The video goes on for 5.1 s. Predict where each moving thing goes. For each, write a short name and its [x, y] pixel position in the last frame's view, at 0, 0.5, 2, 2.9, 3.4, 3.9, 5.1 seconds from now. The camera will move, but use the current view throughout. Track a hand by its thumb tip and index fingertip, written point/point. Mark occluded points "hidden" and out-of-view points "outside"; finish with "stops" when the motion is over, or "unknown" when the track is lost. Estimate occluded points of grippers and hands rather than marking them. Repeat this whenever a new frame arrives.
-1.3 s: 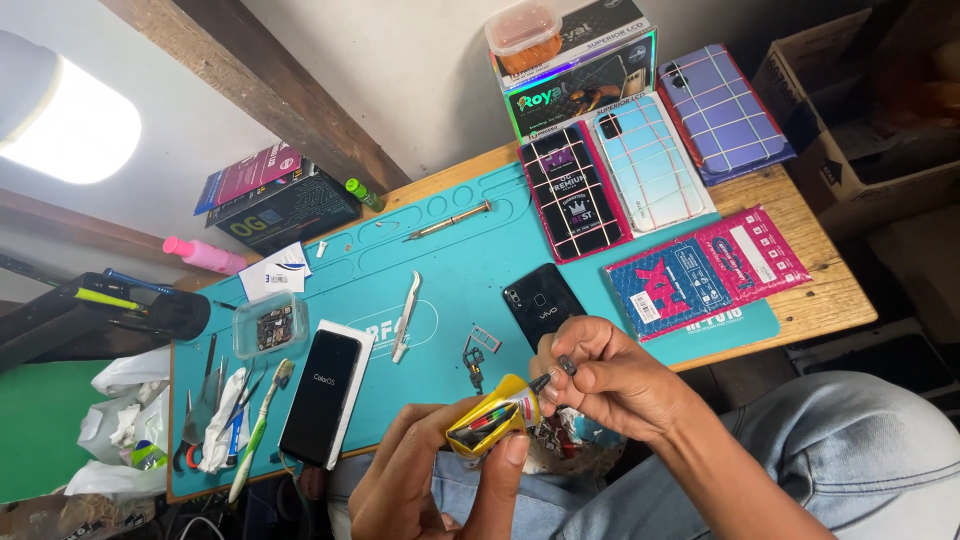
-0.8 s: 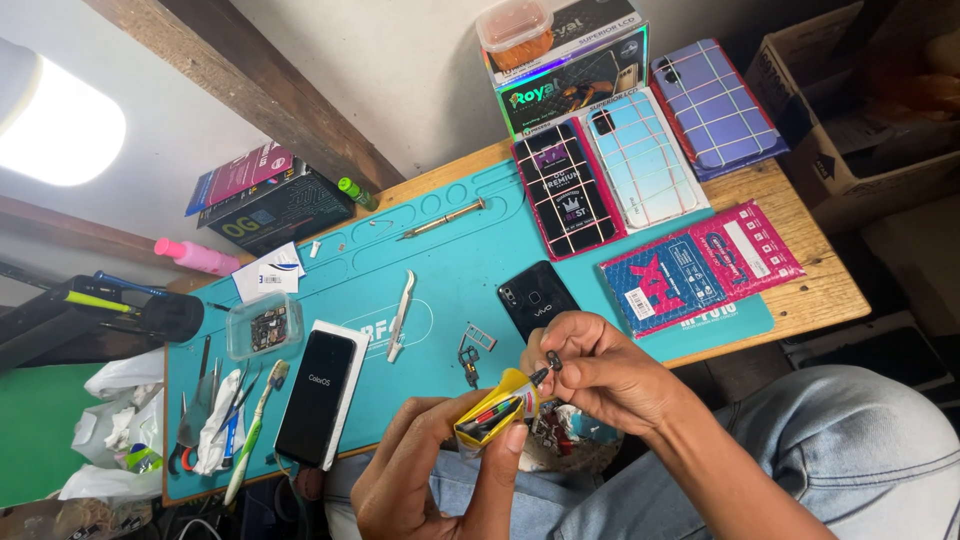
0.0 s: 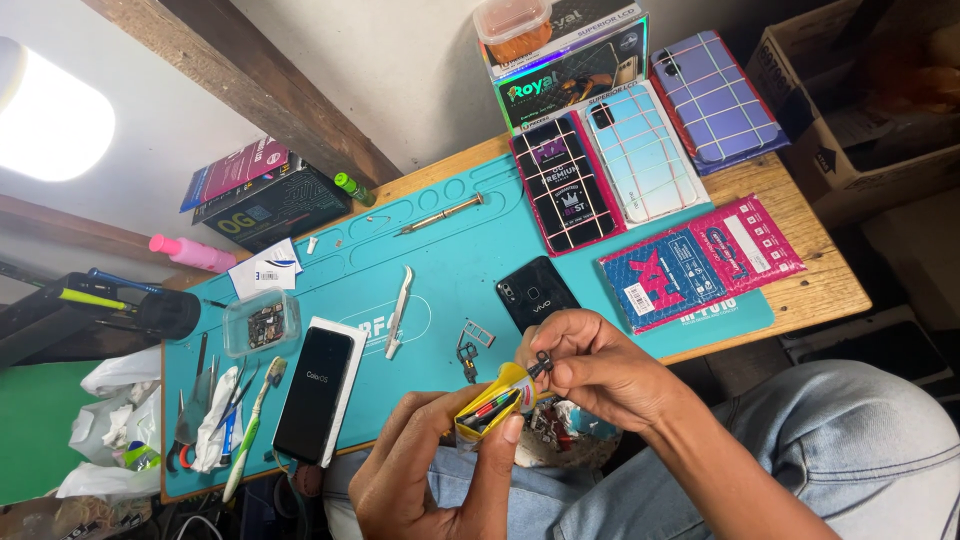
yellow glue tube: [494, 402] [487, 404] [463, 404] [77, 473] [159, 513] [444, 456] [531, 420]
small black phone part: [545, 360] [543, 358] [542, 357] [545, 348] [506, 390] [462, 347] [518, 310]
small white glue cap: [391, 347] [391, 347] [391, 347] [391, 347] [391, 347] [391, 347] [401, 365]
left hand: [513, 405]/[491, 389] [504, 407]/[486, 393] [482, 419]/[461, 388] [32, 508]/[70, 472] [155, 535]/[129, 490] [466, 494]/[396, 452] [383, 377]/[394, 375]
right hand: [554, 375]/[539, 347] [552, 374]/[537, 345] [549, 370]/[535, 346] [549, 361]/[543, 338] [506, 407]/[505, 380] [455, 365]/[469, 329] [517, 331]/[521, 301]

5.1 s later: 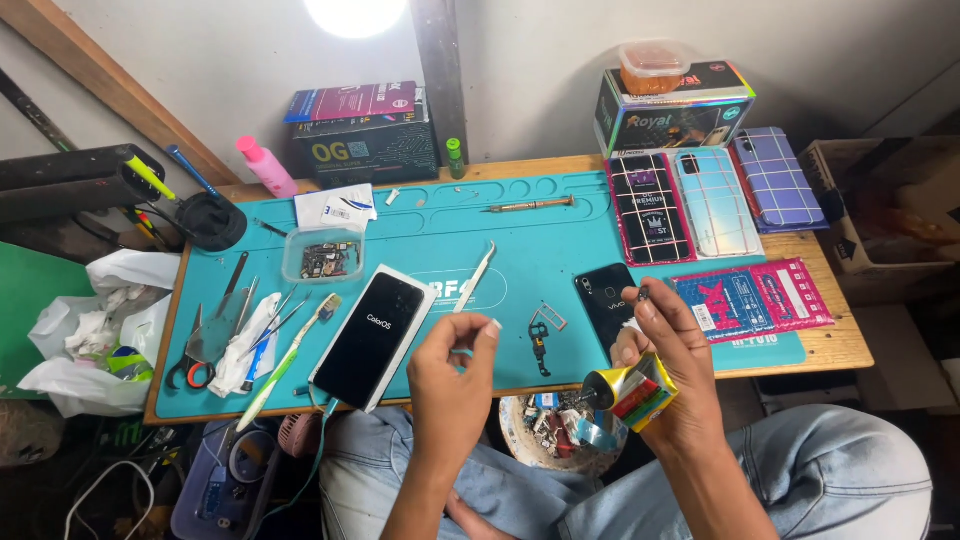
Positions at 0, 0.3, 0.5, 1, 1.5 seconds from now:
yellow glue tube: [634, 391] [630, 390] [622, 393] [617, 394] [606, 398]
small white glue cap: [494, 326] [540, 394] stops
left hand: [490, 329]/[496, 331] [527, 383]/[543, 388] [528, 390]/[541, 393] [527, 389]/[541, 389] [565, 426]/[540, 373]
right hand: [641, 310]/[644, 286] [638, 306]/[645, 279] [637, 304]/[642, 277] [632, 305]/[639, 276] [622, 313]/[633, 287]

